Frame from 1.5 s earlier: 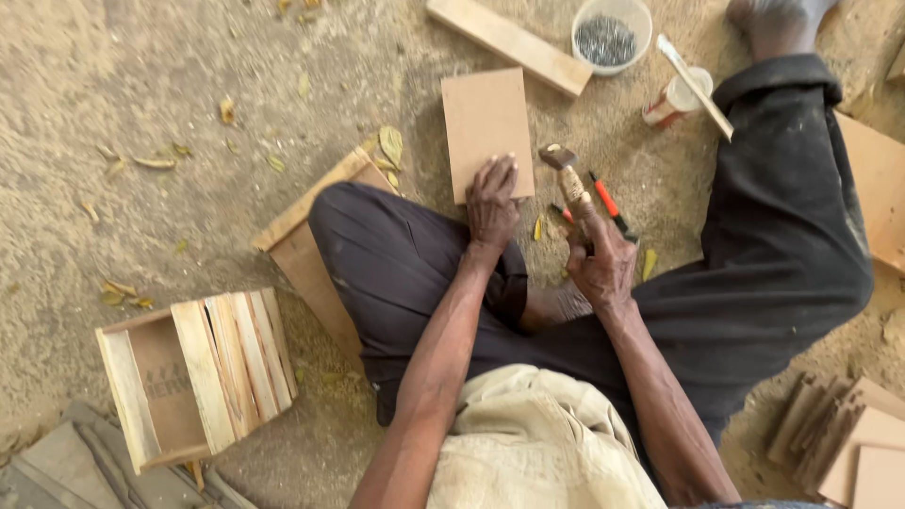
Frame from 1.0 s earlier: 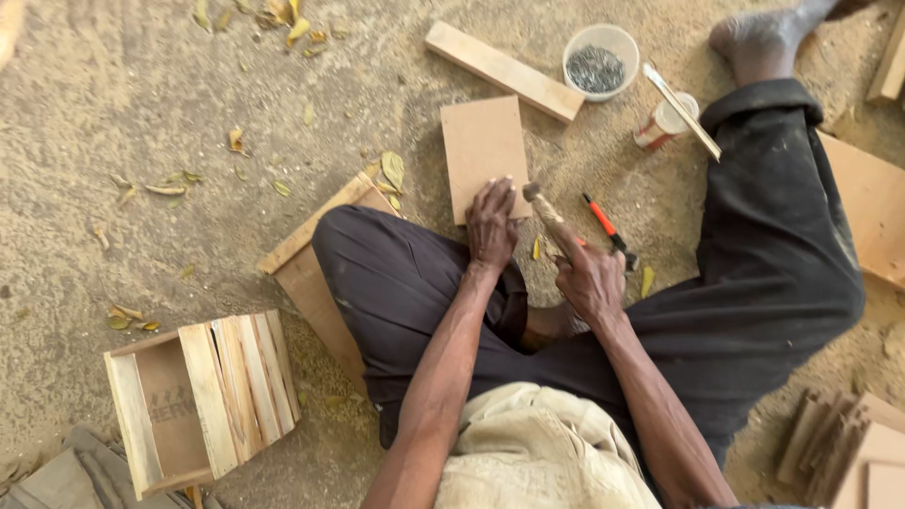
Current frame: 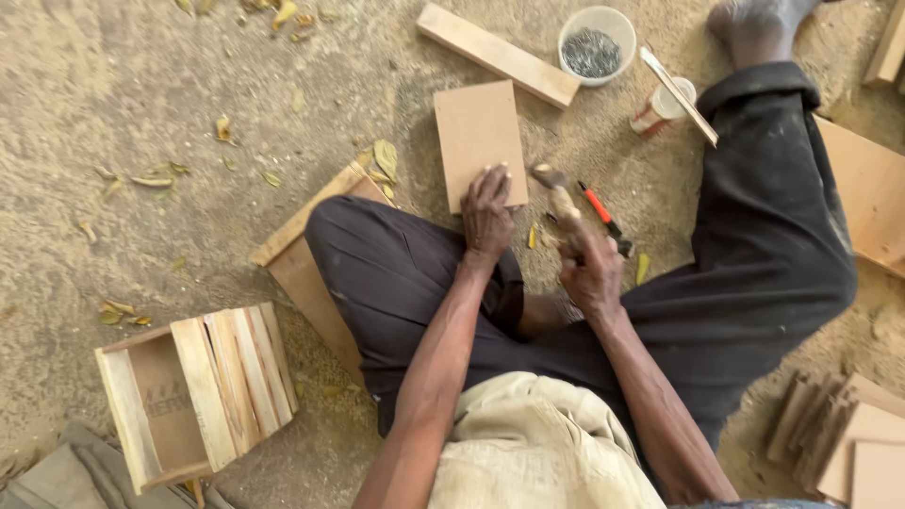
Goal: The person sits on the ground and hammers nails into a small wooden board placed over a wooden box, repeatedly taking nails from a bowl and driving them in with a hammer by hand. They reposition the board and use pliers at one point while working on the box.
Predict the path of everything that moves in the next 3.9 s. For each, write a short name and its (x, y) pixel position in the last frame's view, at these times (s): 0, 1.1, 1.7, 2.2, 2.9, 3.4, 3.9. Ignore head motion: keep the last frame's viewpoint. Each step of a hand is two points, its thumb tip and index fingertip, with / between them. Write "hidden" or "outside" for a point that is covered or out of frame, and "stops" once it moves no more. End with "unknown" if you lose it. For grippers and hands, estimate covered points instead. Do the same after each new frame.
left hand: (517, 204)/(507, 175) (579, 51)/(576, 60) (584, 46)/(594, 48) (532, 68)/(524, 79) (464, 132)/(473, 128) (468, 138)/(480, 134) (499, 145)/(504, 138)
right hand: (567, 243)/(566, 214) (539, 241)/(566, 214) (538, 244)/(567, 213) (540, 244)/(569, 209) (539, 237)/(574, 197) (545, 252)/(560, 213) (526, 167)/(544, 131)

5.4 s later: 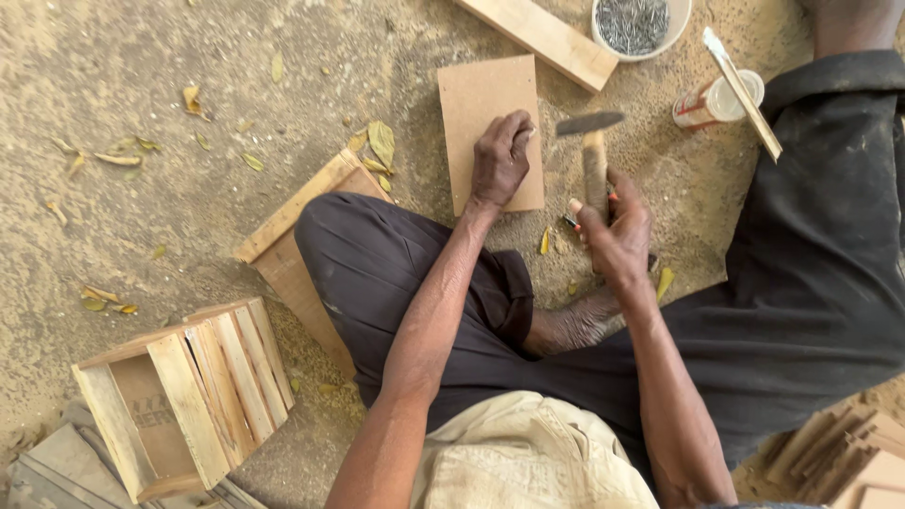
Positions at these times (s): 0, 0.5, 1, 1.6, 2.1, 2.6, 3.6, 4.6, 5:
wooden-handled hammer: (595, 165) (573, 157) (566, 158) (569, 155) (577, 152) (572, 152) (576, 151) (559, 164) (568, 156)
left hand: (531, 129)/(528, 114) (532, 128)/(529, 116) (530, 129)/(528, 118) (532, 130)/(528, 117) (533, 134)/(531, 118) (539, 169)/(514, 116) (540, 168)/(514, 116) (539, 161)/(512, 110) (539, 166)/(508, 108)
right hand: (580, 212)/(603, 166) (573, 202)/(590, 151) (568, 204)/(579, 153) (581, 198)/(580, 154) (588, 201)/(587, 154) (586, 202)/(577, 156) (580, 198)/(583, 157) (577, 196)/(569, 157) (575, 201)/(568, 160)

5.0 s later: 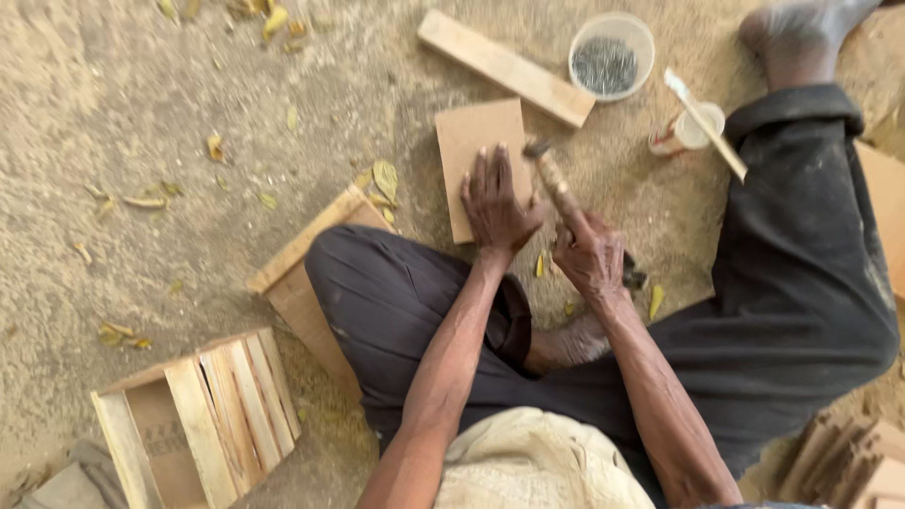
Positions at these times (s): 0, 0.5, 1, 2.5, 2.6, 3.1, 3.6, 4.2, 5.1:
wooden-handled hammer: (556, 187) (549, 191) (563, 196) (611, 214) stops
small wooden box topped with a tan board: (485, 170) (485, 170) (485, 170) (485, 168) (485, 168) (488, 171) (483, 180) (491, 191) (487, 192)
left hand: (532, 198)/(500, 147) (539, 199)/(501, 150) (532, 198)/(501, 147) (450, 170)/(439, 166) (454, 177)/(447, 175) (455, 121)/(429, 90) (410, 152)/(417, 163) (432, 179)/(424, 163) (619, 64)/(615, 54)
right hand: (566, 228)/(557, 191) (568, 225)/(554, 185) (568, 225)/(562, 191) (594, 235)/(616, 197) (590, 240)/(609, 200) (546, 257)/(573, 220) (551, 231)/(587, 188) (587, 201)/(607, 166) (611, 248)/(609, 218)

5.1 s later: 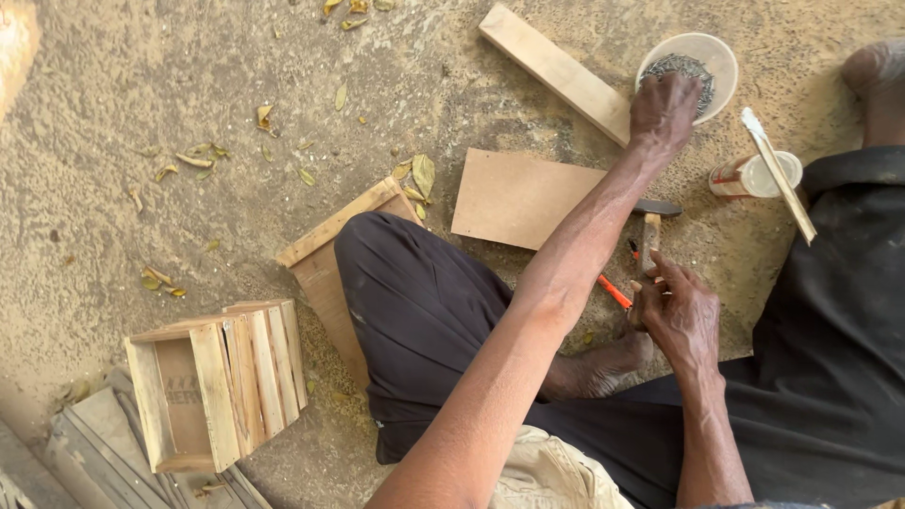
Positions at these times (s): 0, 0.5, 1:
left hand: (698, 85)/(695, 72) (677, 57)/(691, 78) (631, 91)/(631, 107)

